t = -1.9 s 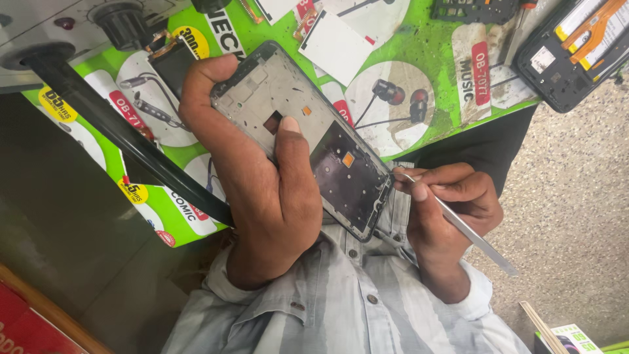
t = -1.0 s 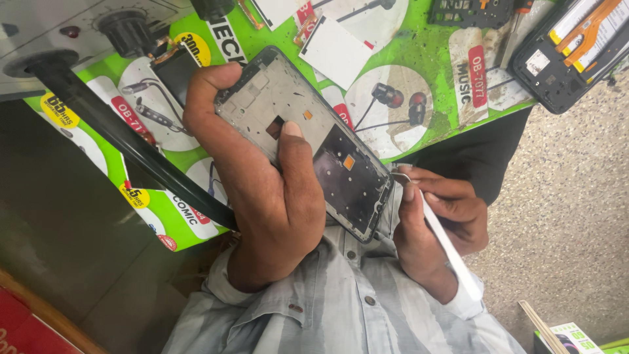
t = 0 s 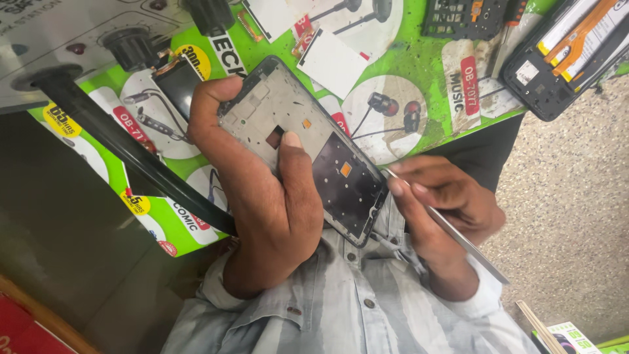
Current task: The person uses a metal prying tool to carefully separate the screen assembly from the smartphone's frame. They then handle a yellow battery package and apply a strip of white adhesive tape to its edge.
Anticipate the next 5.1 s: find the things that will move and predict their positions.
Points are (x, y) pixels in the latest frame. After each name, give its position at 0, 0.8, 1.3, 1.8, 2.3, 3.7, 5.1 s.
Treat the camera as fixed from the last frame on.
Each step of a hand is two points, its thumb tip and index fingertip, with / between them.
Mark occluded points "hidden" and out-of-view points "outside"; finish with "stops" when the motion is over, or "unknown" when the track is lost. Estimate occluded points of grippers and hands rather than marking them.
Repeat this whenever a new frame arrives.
gray and black smartphone frame: (307, 148) (329, 158) (330, 152) (330, 151) (330, 151) (333, 150) (329, 156)
curved metal tweezers (prying tool): (446, 226) (445, 247) (436, 228) (444, 243) (439, 245) (444, 246) (439, 227)
left hand: (285, 138)/(239, 93) (310, 154)/(272, 93) (312, 148)/(279, 94) (311, 147)/(274, 95) (310, 148)/(273, 97) (314, 149)/(277, 99) (311, 155)/(275, 104)
right hand: (402, 182)/(424, 201) (401, 194)/(419, 210) (400, 195)/(422, 205) (417, 214)/(433, 213) (408, 217)/(422, 220) (413, 213)/(427, 220) (397, 186)/(412, 198)

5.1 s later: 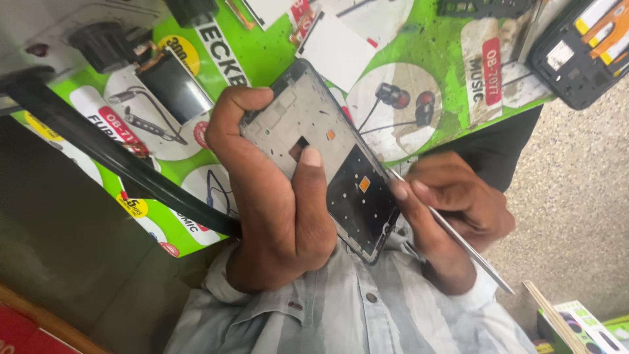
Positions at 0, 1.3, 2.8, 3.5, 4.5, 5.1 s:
gray and black smartphone frame: (326, 157) (348, 176) (341, 170) (340, 172) (336, 177) (330, 173)
curved metal tweezers (prying tool): (450, 230) (422, 236) (434, 235) (430, 233) (422, 209) (460, 165)
left hand: (306, 156)/(264, 100) (325, 168)/(306, 101) (320, 165)/(300, 102) (317, 165)/(298, 107) (315, 170)/(293, 104) (312, 164)/(291, 104)
right hand: (405, 183)/(421, 197) (389, 190)/(406, 209) (392, 183)/(410, 191) (394, 185)/(412, 204) (376, 140)/(399, 163) (370, 94)/(397, 119)

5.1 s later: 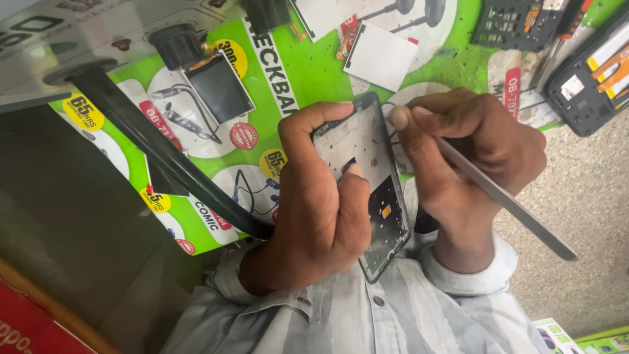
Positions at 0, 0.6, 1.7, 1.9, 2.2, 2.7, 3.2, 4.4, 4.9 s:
gray and black smartphone frame: (364, 183) (359, 190) (410, 199) stops
curved metal tweezers (prying tool): (486, 184) (481, 187) (468, 205) (463, 204) (463, 207) (473, 216) (479, 215) (485, 223) (490, 220)
left hand: (346, 174)/(335, 117) (341, 172)/(329, 113) (431, 175)/(404, 129) (428, 176)/(404, 129) (427, 178)/(402, 131) (427, 169)/(398, 127) (428, 172)/(404, 128) (426, 163)/(401, 127) (428, 160)/(401, 130)
right hand: (405, 113)/(430, 138) (398, 115)/(420, 137) (450, 168)/(468, 171) (440, 173)/(459, 174) (434, 170)/(458, 171) (455, 159)/(474, 182) (457, 159)/(474, 181) (459, 168)/(477, 184) (474, 168)/(487, 182)

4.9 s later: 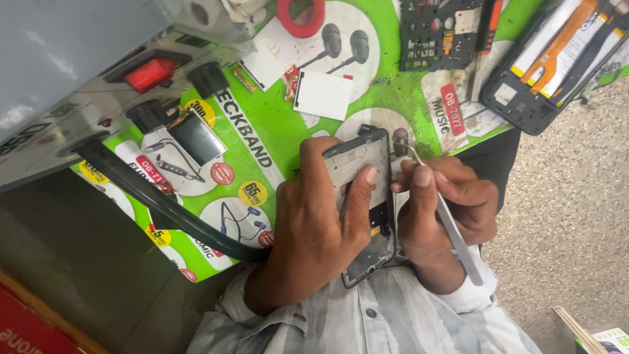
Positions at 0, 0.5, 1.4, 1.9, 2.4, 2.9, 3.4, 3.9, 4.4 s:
gray and black smartphone frame: (363, 205) (363, 206) (363, 205) (363, 204) (364, 207) (364, 208) (361, 202) (384, 210) (412, 285)
curved metal tweezers (prying tool): (445, 214) (432, 205) (425, 219) (447, 214) (447, 206) (440, 220) (449, 229) (552, 267) (623, 310)
left hand: (372, 169)/(344, 147) (374, 171)/(347, 147) (372, 170)/(345, 145) (372, 167)/(342, 144) (372, 170)/(344, 147) (373, 171)/(342, 143) (366, 164)/(336, 136) (334, 230)/(298, 193) (352, 312)/(305, 269)
right hand: (423, 170)/(438, 181) (409, 163)/(431, 170) (409, 160)/(424, 183) (419, 160)/(434, 174) (415, 151)/(433, 165) (407, 150)/(427, 176) (412, 172)/(433, 196) (491, 219)/(522, 222) (547, 250)/(584, 271)

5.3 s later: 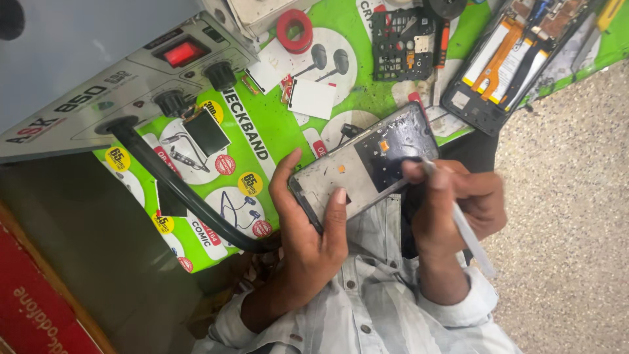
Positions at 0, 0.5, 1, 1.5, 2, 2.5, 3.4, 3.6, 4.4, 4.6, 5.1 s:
curved metal tweezers (prying tool): (460, 218) (410, 192) (406, 194) (412, 196) (430, 198) (436, 192) (451, 182) (452, 189) (423, 200) (435, 194) (467, 196)
left hand: (339, 195)/(297, 155) (343, 198)/(304, 163) (344, 198)/(306, 165) (345, 202)/(309, 172) (346, 206)/(310, 176) (348, 207)/(312, 177) (347, 202)/(311, 175) stops
right hand: (447, 167)/(457, 172) (390, 162)/(402, 161) (383, 159)/(398, 168) (401, 145)/(408, 162) (422, 143)/(421, 163) (414, 157)/(424, 171) (443, 137)/(454, 158) (448, 142)/(455, 164) (416, 153)/(419, 165) (427, 143)/(435, 164) (453, 152)/(465, 168)

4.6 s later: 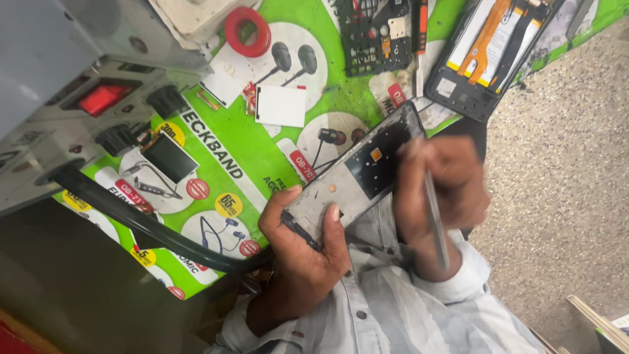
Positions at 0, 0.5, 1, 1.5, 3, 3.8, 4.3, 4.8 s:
gray and black smartphone frame: (355, 174) (356, 173) (359, 173) (359, 173) (359, 174) (356, 172) (361, 170) (373, 168)
curved metal tweezers (prying tool): (431, 200) (467, 198) (472, 202) (471, 200) (465, 196) (444, 192) (381, 238) (372, 249)
left hand: (337, 212)/(293, 190) (335, 210)/(294, 188) (337, 209)/(294, 185) (339, 210)/(296, 185) (339, 211)/(297, 187) (339, 211)/(298, 182) (338, 204)/(297, 171) (361, 229)/(311, 166)
right hand: (418, 142)/(429, 165) (449, 148)/(464, 166) (457, 152)/(471, 171) (456, 151)/(472, 167) (451, 148)/(464, 164) (422, 133)/(435, 153) (355, 187)/(374, 208) (333, 217)/(352, 226)

